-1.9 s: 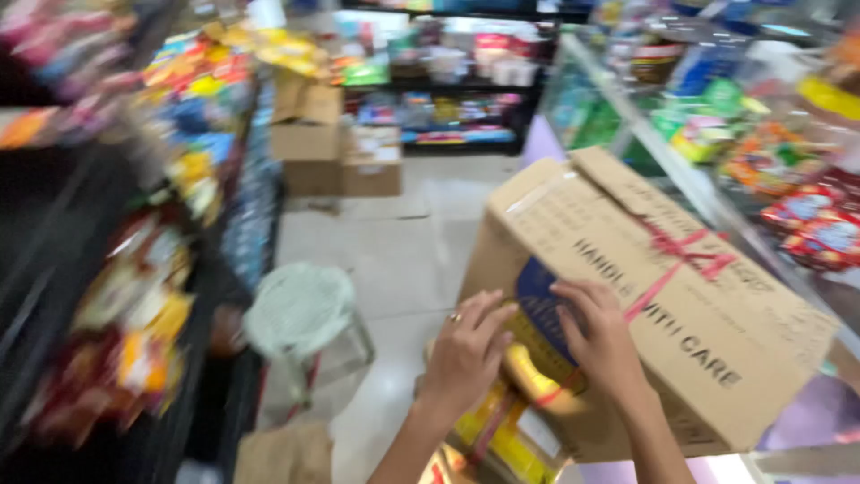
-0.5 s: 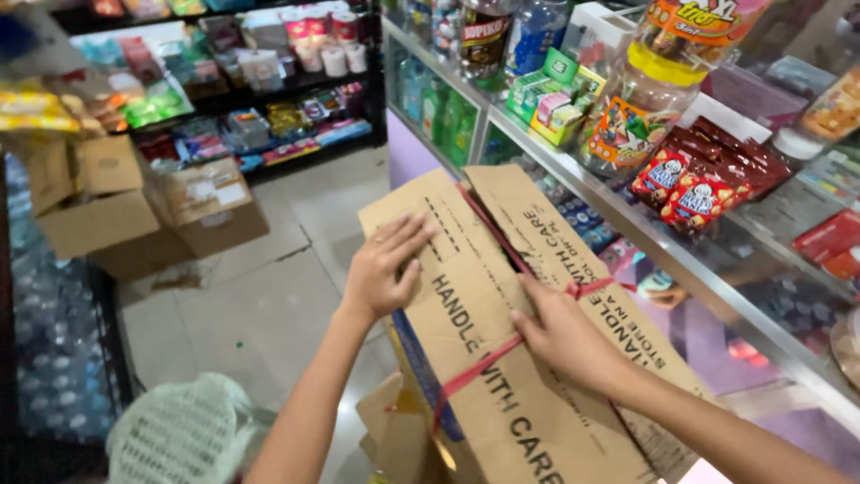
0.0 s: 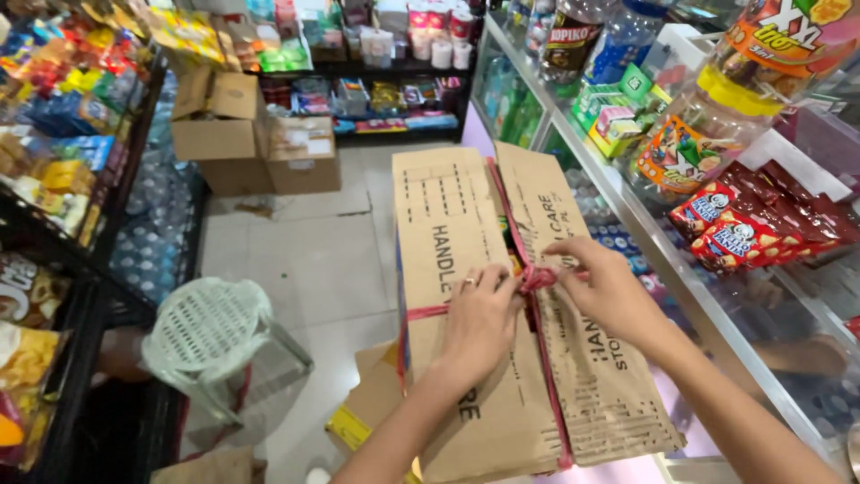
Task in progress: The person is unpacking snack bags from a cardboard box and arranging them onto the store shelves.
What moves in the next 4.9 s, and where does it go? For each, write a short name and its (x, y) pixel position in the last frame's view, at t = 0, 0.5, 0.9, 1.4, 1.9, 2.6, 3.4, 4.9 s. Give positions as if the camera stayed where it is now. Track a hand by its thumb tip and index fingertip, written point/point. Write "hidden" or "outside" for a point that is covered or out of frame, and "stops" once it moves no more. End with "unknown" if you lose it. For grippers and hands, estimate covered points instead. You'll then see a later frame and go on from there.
cardboard box marked HANDLE WITH CARE: (517, 309) (524, 315) (498, 320) (489, 303) (489, 287) (496, 286) (504, 306) (504, 306)
red plastic string: (533, 280) (524, 280) (497, 271) (496, 282) (496, 281) (498, 294) (501, 285) (529, 281)
left hand: (521, 303)/(515, 281) (504, 299)/(507, 294) (475, 280)/(479, 273) (476, 291)/(479, 289) (485, 289)/(468, 286) (498, 296)/(496, 299) (493, 294)/(487, 291) (453, 255)/(462, 258)
right hand: (557, 270)/(549, 252) (542, 285)/(550, 281) (525, 278)/(529, 285) (515, 282)/(518, 265) (489, 282)/(493, 278) (514, 270)/(504, 263) (511, 267)/(508, 264) (561, 264)/(555, 253)

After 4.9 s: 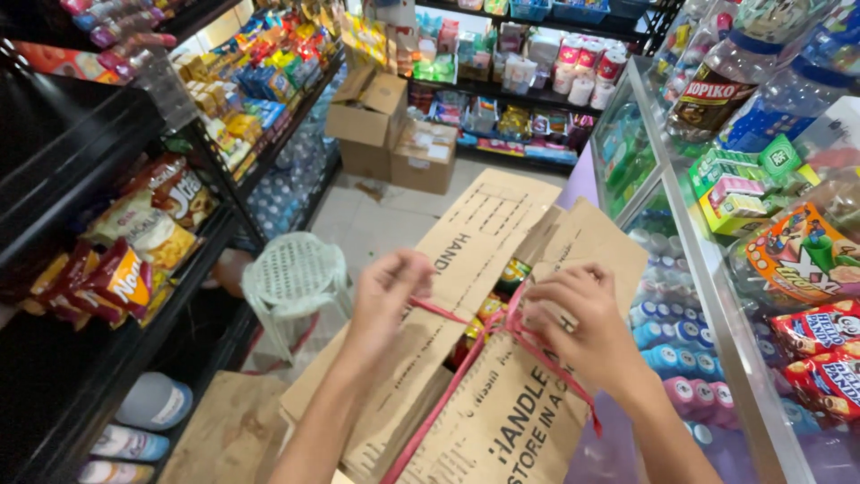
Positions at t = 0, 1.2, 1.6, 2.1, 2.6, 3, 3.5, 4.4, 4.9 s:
red plastic string: (503, 320) (509, 346) (488, 339) (483, 346) (485, 331) (478, 339) (484, 331) (479, 383) (469, 419)
left hand: (425, 266)/(435, 273) (494, 347)/(486, 347) (474, 327)/(497, 302) (465, 321)/(488, 308) (476, 340)/(478, 316) (459, 339)/(464, 332) (468, 340)/(473, 333) (468, 386)/(439, 388) (472, 418)/(441, 419)
right hand: (533, 314)/(531, 301) (549, 311)/(541, 247) (506, 385)/(506, 347) (665, 210)/(676, 162) (496, 326)/(486, 321) (483, 347)/(481, 335) (490, 320)/(491, 329) (584, 397)/(566, 386) (564, 468)/(560, 451)

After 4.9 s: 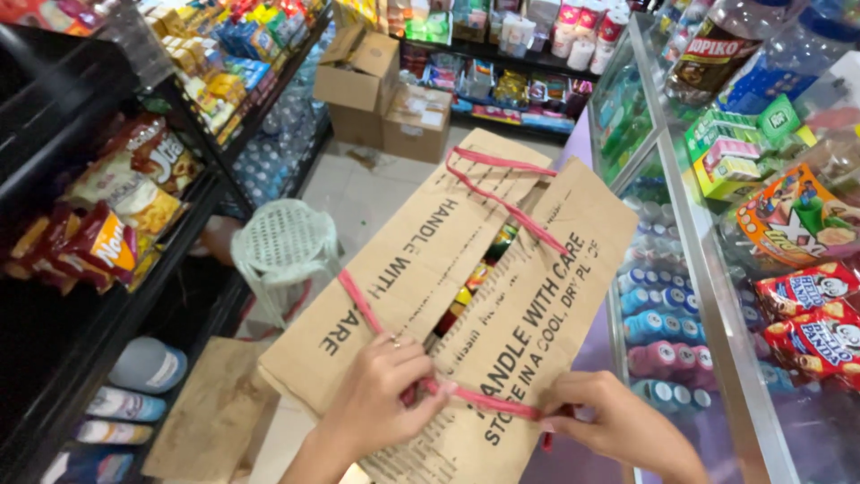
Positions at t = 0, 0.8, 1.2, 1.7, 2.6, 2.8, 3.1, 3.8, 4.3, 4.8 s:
cardboard box marked HANDLE WITH CARE: (460, 302) (460, 302) (460, 302) (460, 302) (460, 302) (460, 302) (434, 292) (465, 321) (466, 314) (464, 308)
red plastic string: (450, 390) (385, 407) (358, 443) (358, 444) outside outside outside outside stops
left hand: (450, 389)/(419, 390) (314, 362)/(302, 362) (295, 365)/(267, 384) (266, 405)/(261, 394) (210, 395)/(201, 394) (269, 422)/(262, 413) (316, 415)/(325, 398) (336, 320)/(322, 252) (314, 281)/(320, 243) (330, 291)/(336, 268)
right hand: (541, 437)/(539, 421) outside/(462, 453) outside outside outside outside outside outside outside/(543, 442) (510, 479)/(541, 434)

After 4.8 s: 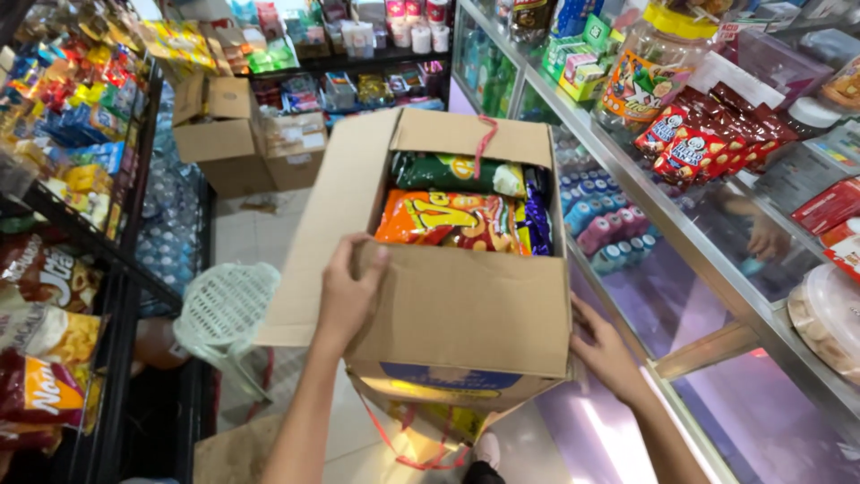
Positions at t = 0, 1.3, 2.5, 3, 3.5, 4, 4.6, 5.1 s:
cardboard box marked HANDLE WITH CARE: (457, 255) (472, 266) (472, 250) (481, 253) (490, 268) (478, 278) (489, 287) (481, 273)
large green Piattos bag: (457, 173) (457, 173) (457, 173) (457, 173) (457, 173) (457, 173) (457, 173) (495, 206)
left hand: (383, 251)/(369, 241) (464, 391)/(438, 365) (489, 375)/(413, 389) (446, 386)/(373, 372) (385, 372)/(327, 344) (312, 325)/(275, 287) (382, 279)/(373, 256) (465, 212)/(447, 198)
right hand: (568, 334)/(570, 296) (499, 122)/(498, 81) (505, 126)/(508, 124) (520, 146)/(518, 141) (542, 158)/(537, 152) (568, 199)/(561, 182) (598, 205)/(595, 190) (532, 203)/(522, 170)

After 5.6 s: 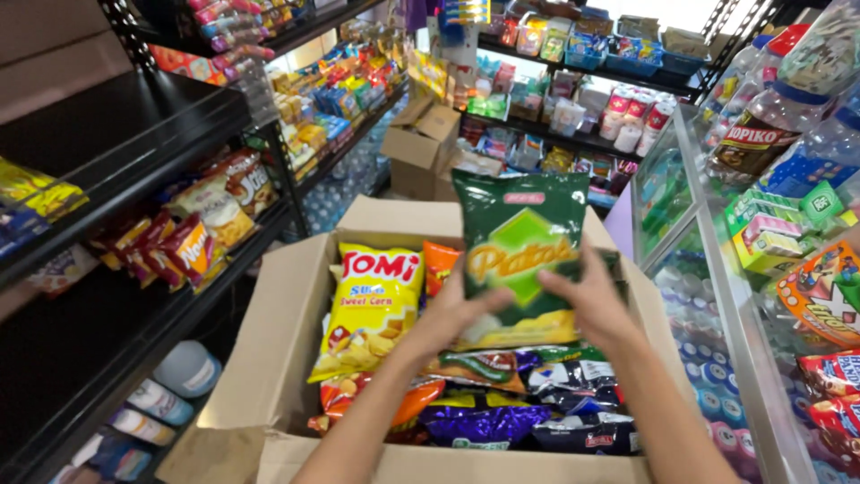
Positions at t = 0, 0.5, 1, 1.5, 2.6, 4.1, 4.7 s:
large green Piattos bag: (521, 258) (428, 236) (450, 233) (447, 239) (447, 238) (312, 211) (343, 234)
small green Piattos bag: hidden (546, 264) (546, 267) (618, 187) (559, 264) hidden (526, 255)
small green Piattos bag: hidden (561, 293) (561, 293) (561, 293) (561, 293) (531, 262) (542, 299)
left hand: (500, 284)/(492, 253) (416, 246)/(436, 246) (460, 268)/(440, 250) (454, 268)/(439, 249) (452, 264)/(438, 248) (316, 242)/(322, 218) (313, 243)/(347, 222)
right hand: (539, 279)/(552, 237) (590, 256)/(579, 248) (562, 269)/(563, 265) (655, 157)/(669, 155) (585, 282)/(597, 279) (581, 245)/(575, 242) (548, 251)/(550, 238)

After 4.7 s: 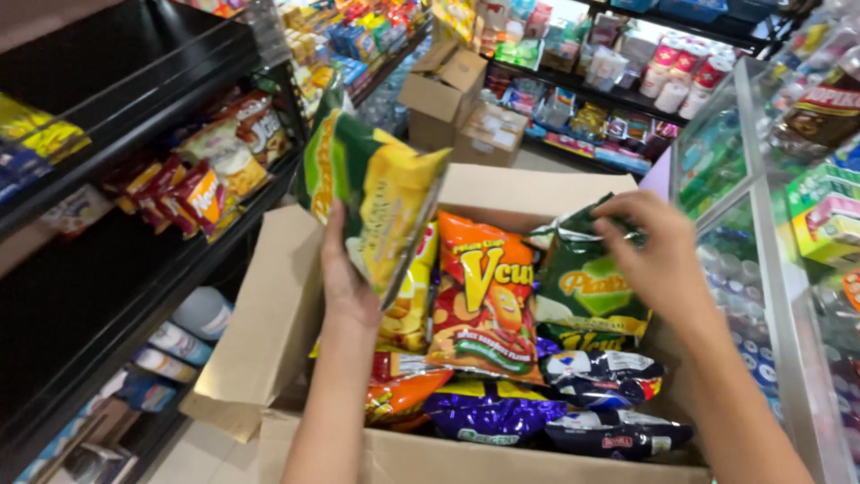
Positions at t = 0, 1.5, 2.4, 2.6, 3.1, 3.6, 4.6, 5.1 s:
large green Piattos bag: (365, 195) (355, 204) (451, 211) (447, 208) (447, 208) (444, 209) (455, 257) (225, 306)
small green Piattos bag: (594, 285) (611, 300) stops
small blue Piattos bag: (601, 376) (601, 376) (651, 320) (612, 374) (588, 377) stops
small blue Piattos bag: (615, 434) (615, 434) (615, 434) (615, 434) (611, 439) (637, 422) (588, 437) (588, 437)
left hand: (332, 204)/(370, 181) (326, 209)/(362, 187) (463, 254)/(445, 223) (462, 252)/(444, 221) (463, 252)/(442, 220) (461, 251)/(446, 221) (450, 308)/(405, 242) (223, 381)/(214, 328)
right hand: (598, 226)/(601, 211) (531, 366)/(515, 320) (656, 257)/(654, 256) (613, 338)/(599, 322) (608, 431)/(603, 416) (636, 394)/(630, 377) (482, 309)/(488, 258) (298, 361)/(327, 293)

